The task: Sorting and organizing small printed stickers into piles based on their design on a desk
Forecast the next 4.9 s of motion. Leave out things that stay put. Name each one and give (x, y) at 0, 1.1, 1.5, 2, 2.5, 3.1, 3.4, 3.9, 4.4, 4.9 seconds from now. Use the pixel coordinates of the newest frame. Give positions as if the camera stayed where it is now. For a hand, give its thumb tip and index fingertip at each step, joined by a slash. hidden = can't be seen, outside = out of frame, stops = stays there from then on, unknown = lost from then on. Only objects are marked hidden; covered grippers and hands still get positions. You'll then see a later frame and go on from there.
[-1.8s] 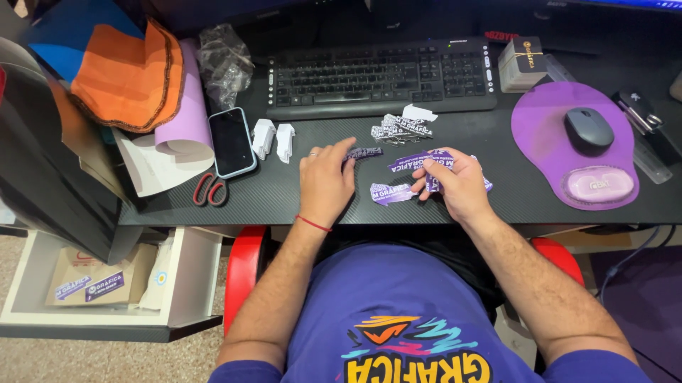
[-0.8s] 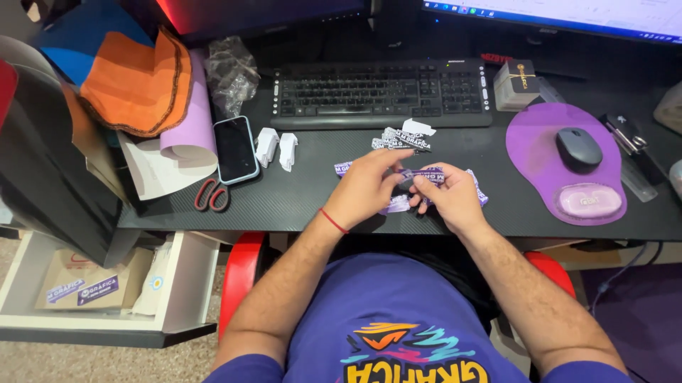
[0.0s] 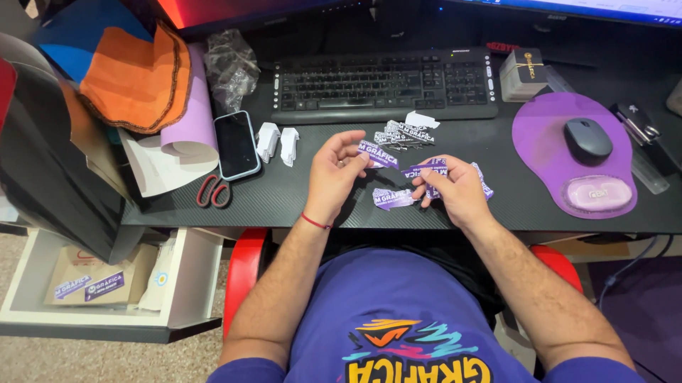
small bunch of purple stickers: (425, 169) (422, 171) (427, 172) (427, 172) (425, 175) (429, 177) (431, 173) (435, 171) (438, 170) (442, 162)
left hand: (365, 156)/(363, 135) (349, 164)/(345, 147) (416, 175)/(419, 161) (370, 164)/(382, 148) (364, 170)/(357, 158) (409, 171)/(412, 158) (391, 167)/(399, 155) (390, 172)/(394, 154) (384, 193)/(392, 181) (408, 192)/(401, 179)
right hand: (422, 171)/(417, 166) (420, 173)/(415, 168) (415, 177)/(417, 175) (421, 174)/(416, 155) (415, 180)/(417, 155) (409, 189)/(415, 161) (413, 187)/(418, 160) (414, 183)/(421, 159) (449, 164)/(431, 147) (441, 163)/(435, 144)

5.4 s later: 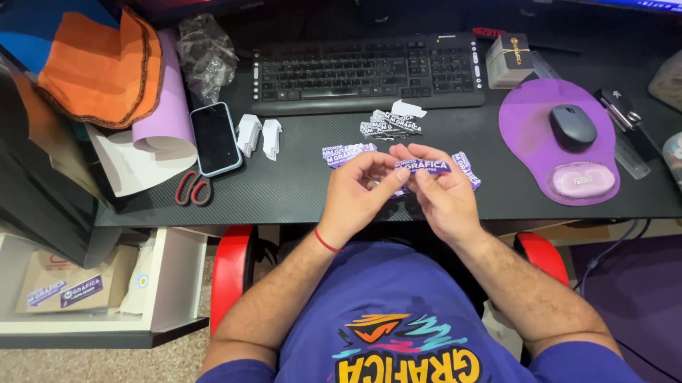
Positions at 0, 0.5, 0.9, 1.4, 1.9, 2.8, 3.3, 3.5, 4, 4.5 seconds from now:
small bunch of purple stickers: (423, 166) (412, 162) (444, 150) (415, 160) (380, 156) hidden hidden hidden hidden hidden
bunch of purple printed stickers: (467, 172) (467, 172) (467, 172) (467, 172) (467, 172) (449, 171) (448, 182) (446, 184) (430, 172) (403, 183)
left hand: (407, 172)/(399, 165) (388, 166)/(390, 161) (335, 147)/(335, 141) (381, 163)/(378, 158) (365, 160)/(366, 142) (386, 168)/(384, 154) (439, 194)/(438, 174) (438, 192)/(435, 187) (415, 174)/(410, 158) (390, 185)/(387, 166)
right hand: (419, 170)/(413, 146) (427, 158)/(412, 147) (457, 146)/(457, 138) (424, 163)/(425, 151) (452, 144)/(453, 126) (452, 186)/(455, 163) (449, 196)/(454, 175) (449, 197)/(448, 176) (421, 178)/(415, 177) (409, 185)/(397, 179)

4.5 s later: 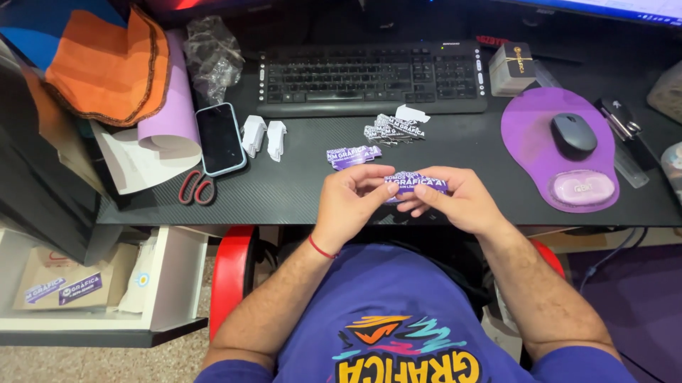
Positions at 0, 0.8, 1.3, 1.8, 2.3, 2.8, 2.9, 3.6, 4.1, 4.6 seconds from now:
bunch of purple printed stickers: (416, 184) (423, 174) (417, 177) (424, 169) (427, 164) (419, 169) (415, 171) (413, 175) (418, 168) (417, 164)
left hand: (395, 187)/(393, 169) (340, 162)/(334, 147) (399, 180)/(390, 172) (381, 166)/(382, 160) (354, 151)/(352, 147) (391, 170)/(383, 159) (401, 188)/(389, 170) (384, 176)/(383, 176) (352, 151)/(354, 142) (343, 148)/(340, 139)
right hand: (414, 188)/(402, 182) (420, 177)/(409, 170) (404, 180)/(402, 173) (419, 167)/(408, 166) (417, 167)/(416, 158) (410, 170)/(409, 162) (406, 173)/(405, 166) (406, 171)/(400, 168) (411, 166)/(403, 165) (419, 167)/(407, 164)

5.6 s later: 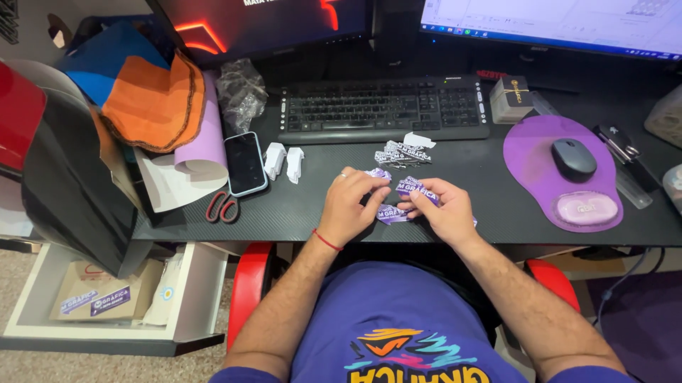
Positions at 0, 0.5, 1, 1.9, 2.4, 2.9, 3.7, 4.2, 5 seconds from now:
left hand: (388, 188)/(389, 185) (396, 200)/(399, 185) (390, 205)/(391, 203) (355, 173)/(359, 170) (354, 175)/(355, 172) (356, 174)/(355, 169) (358, 174)/(357, 169) (353, 177)/(353, 164) (360, 197)/(366, 166)
right hand: (413, 192)/(408, 185) (404, 201)/(406, 190) (424, 184)/(418, 175) (464, 177)/(468, 160) (469, 230)/(473, 211) (471, 232)/(472, 222) (483, 205)/(466, 191) (458, 225)/(460, 215) (372, 191)/(370, 174)

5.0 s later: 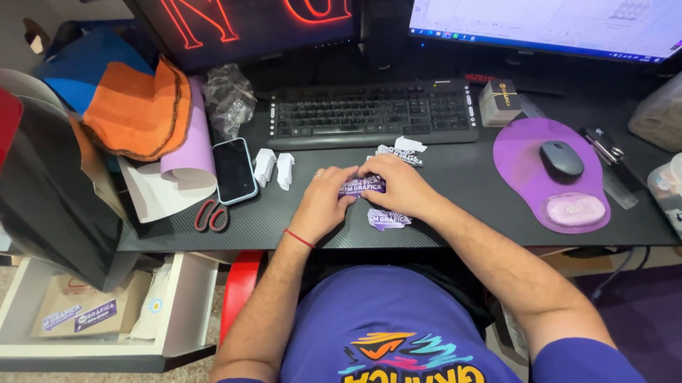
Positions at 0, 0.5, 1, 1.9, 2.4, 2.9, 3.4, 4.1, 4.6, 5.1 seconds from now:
stack of purple printed stickers: (361, 186) (362, 190) (361, 189) (358, 194) (354, 193) (352, 207) (326, 180) (275, 165) (281, 166) (314, 212)
left hand: (351, 200)/(357, 170) (350, 204)/(357, 182) (350, 199)/(352, 182) (357, 206)/(354, 197) (348, 199)/(349, 195) (336, 196)/(342, 203) (330, 189)/(326, 182) (288, 181)/(276, 176) (291, 178)/(288, 177) (308, 223)/(312, 215)
right hand: (363, 194)/(361, 178) (366, 197)/(364, 182) (365, 191)/(363, 180) (364, 192)/(362, 187) (367, 190)/(358, 189) (355, 208)/(339, 194) (329, 171)/(328, 163) (281, 159)/(283, 152) (290, 166)/(289, 162) (330, 220)/(326, 210)

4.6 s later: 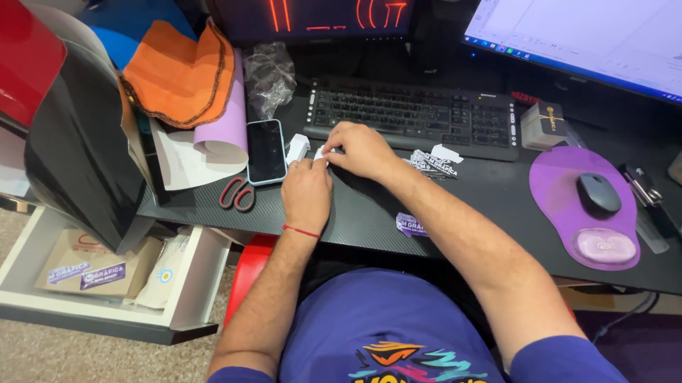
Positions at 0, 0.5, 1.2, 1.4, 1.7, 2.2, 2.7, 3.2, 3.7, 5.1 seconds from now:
stack of purple printed stickers: (322, 155) (349, 208) (376, 202) (382, 191) (382, 194) (383, 191) stops
left hand: (323, 169)/(322, 168) (337, 217)/(342, 210) (368, 207)/(373, 195) (368, 199)/(374, 180) (369, 197)/(377, 178) (372, 192)/(381, 172) (363, 187)/(378, 178) (357, 190)/(380, 173) (368, 186)/(380, 178) (373, 184)/(383, 180)
right hand: (327, 157)/(326, 153) (360, 218)/(357, 207) (385, 207)/(381, 197) (389, 201)/(385, 186) (389, 207)/(386, 194) (385, 210)/(387, 197) (447, 190)/(455, 153) (579, 193)/(589, 168) (539, 180)/(554, 158) (393, 204)/(393, 194)

